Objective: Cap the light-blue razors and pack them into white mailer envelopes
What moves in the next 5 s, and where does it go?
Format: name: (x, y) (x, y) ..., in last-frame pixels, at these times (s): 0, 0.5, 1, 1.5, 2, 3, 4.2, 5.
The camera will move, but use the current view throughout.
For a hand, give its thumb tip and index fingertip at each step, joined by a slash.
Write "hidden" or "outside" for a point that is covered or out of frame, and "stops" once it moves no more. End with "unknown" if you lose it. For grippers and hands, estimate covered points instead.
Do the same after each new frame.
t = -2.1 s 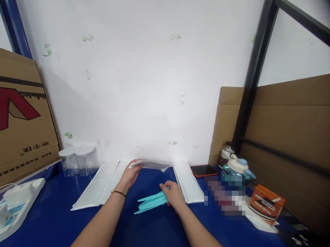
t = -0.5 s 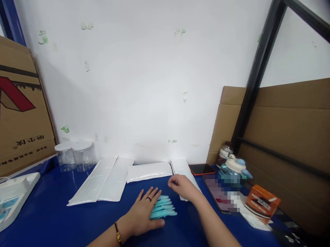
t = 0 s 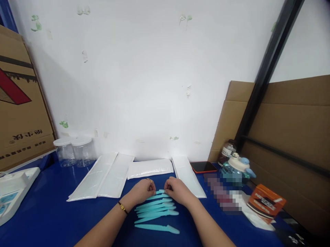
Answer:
light-blue razor: (159, 191) (157, 183) (151, 182) stops
light-blue razor: hidden (155, 198) (159, 195) (157, 186) (154, 185) (154, 185) hidden hidden
light-blue razor: hidden hidden hidden (154, 203) (158, 196) (154, 187) hidden hidden
light-blue razor: hidden hidden hidden hidden (153, 208) (158, 204) (155, 189) hidden
light-blue razor: hidden hidden hidden hidden hidden hidden (154, 205) (154, 191)
left hand: (154, 193)/(155, 193) (152, 184)/(153, 184) (155, 195)/(156, 196) (152, 187)/(153, 189) (154, 197)/(154, 199) (156, 205)/(154, 204) (151, 190)/(152, 185) (151, 190)/(151, 189)
right hand: (168, 191)/(166, 191) (169, 184)/(168, 185) (166, 195)/(166, 194) (170, 187)/(169, 189) (167, 195)/(168, 196) (168, 207)/(168, 204) (170, 193)/(170, 195) (172, 193)/(172, 192)

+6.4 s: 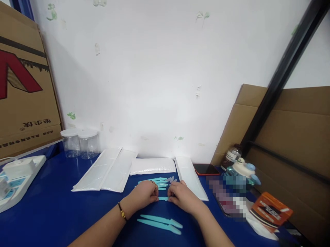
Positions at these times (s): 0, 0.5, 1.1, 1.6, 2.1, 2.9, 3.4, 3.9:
light-blue razor: (161, 198) (160, 197) (157, 189) hidden hidden hidden hidden hidden
light-blue razor: (161, 220) (161, 220) (161, 220) (161, 203) (157, 194) hidden hidden hidden
light-blue razor: (159, 225) (159, 225) (159, 225) (159, 225) (159, 225) (161, 210) (155, 196) (158, 196)
translucent razor cap: hidden hidden hidden hidden hidden (170, 211) (176, 197) (175, 197)
left hand: (158, 199)/(156, 199) (155, 195)/(155, 198) (151, 188)/(154, 188) (157, 206)/(157, 204) (152, 194)/(151, 194) (156, 209)/(157, 212) (152, 186)/(152, 188) (154, 199)/(154, 196)
right hand: (170, 201)/(169, 199) (171, 200)/(170, 199) (176, 198)/(175, 197) (174, 204)/(171, 204) (177, 194)/(175, 196) (172, 216)/(170, 212) (180, 188)/(177, 190) (180, 194)/(176, 196)

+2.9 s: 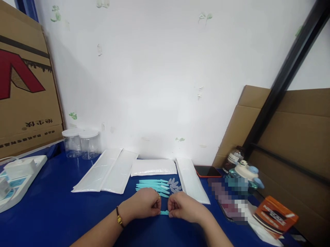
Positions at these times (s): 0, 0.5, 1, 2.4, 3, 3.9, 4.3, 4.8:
light-blue razor: hidden hidden hidden hidden hidden (159, 194) (160, 197) (160, 203)
light-blue razor: (162, 213) (156, 198) (158, 198) (160, 191) (160, 211) (155, 212) stops
translucent razor cap: (171, 213) (177, 199) (176, 199) (173, 187) (170, 210) (169, 214) stops
left hand: (156, 212)/(158, 214) (152, 187)/(153, 190) (155, 201)/(155, 198) (155, 194)/(158, 194) (155, 211)/(158, 207) (153, 190)/(151, 195) (155, 192)/(152, 196) (155, 197)/(154, 202)
right hand: (173, 219)/(171, 215) (181, 190)/(178, 192) (181, 197)/(177, 199) (174, 182)/(174, 188) (180, 192)/(177, 194) (179, 197)/(176, 199) (175, 197)/(172, 200) (172, 202)/(168, 204)

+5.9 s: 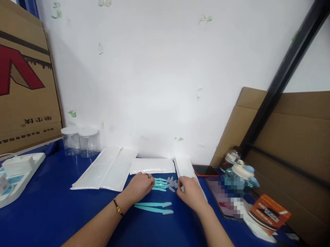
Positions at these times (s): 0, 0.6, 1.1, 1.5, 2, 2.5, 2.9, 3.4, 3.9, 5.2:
light-blue razor: hidden hidden hidden hidden hidden hidden hidden hidden (156, 186) (158, 194)
light-blue razor: hidden hidden hidden hidden (156, 188) (156, 188) (158, 192) (155, 195) stops
light-blue razor: (157, 189) (157, 188) (158, 198) stops
translucent razor cap: hidden (170, 188) (168, 197) stops
translucent razor cap: hidden hidden hidden hidden hidden hidden hidden hidden (171, 186) (167, 193)
left hand: (153, 183)/(151, 187) (154, 184)/(153, 188) (154, 195)/(154, 196) (152, 188)/(151, 189) (151, 185)/(149, 189) (152, 185)/(150, 189) (154, 188)/(151, 192) (151, 188)/(151, 185) (150, 185)/(149, 187) (152, 190)/(153, 193)
right hand: (181, 187)/(179, 188) (176, 189)/(172, 191) (172, 192)/(170, 194) (174, 189)/(173, 190) (176, 191)/(173, 193) (176, 188)/(173, 192) (172, 192)/(169, 195) (180, 185)/(176, 186) (176, 186)/(174, 188) (179, 183)/(175, 184)

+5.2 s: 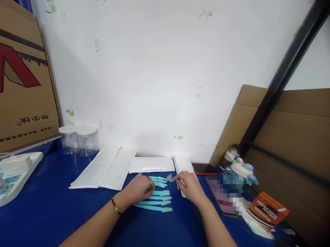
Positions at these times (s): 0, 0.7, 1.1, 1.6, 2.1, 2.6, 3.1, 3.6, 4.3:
left hand: (151, 189)/(152, 192) (149, 184)/(149, 185) (150, 182)/(149, 184) (150, 182)/(149, 184) (152, 190)/(152, 190) (149, 182)/(148, 185) (150, 173)/(148, 178) (151, 177)/(148, 183) (153, 179)/(147, 185)
right hand: (178, 181)/(174, 183) (176, 185)/(174, 187) (173, 186)/(170, 187) (172, 186)/(169, 188) (170, 189)/(166, 191) (171, 179)/(170, 180) (173, 176)/(172, 178) (174, 172)/(173, 175) (173, 172)/(172, 176)

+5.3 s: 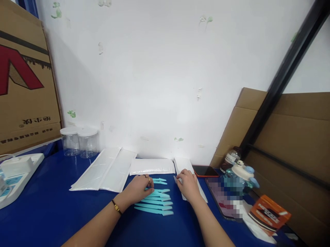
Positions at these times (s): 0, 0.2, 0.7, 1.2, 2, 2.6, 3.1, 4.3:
light-blue razor: (156, 183) (156, 183) (155, 183) (156, 182) (156, 183) (157, 191) stops
translucent razor cap: hidden hidden hidden (175, 177) (168, 182) (168, 190) stops
left hand: (152, 188)/(152, 188) (150, 185)/(151, 182) (149, 181)/(147, 184) (150, 179)/(149, 184) (151, 179)/(150, 185) (150, 186)/(150, 192) (147, 183)/(150, 182) (145, 184)/(146, 186)
right hand: (178, 178)/(177, 179) (174, 179)/(175, 180) (175, 182)/(170, 180) (177, 173)/(178, 177) (171, 177)/(171, 181) (182, 179)/(176, 179) (181, 185)/(176, 182) (175, 186)/(172, 186)

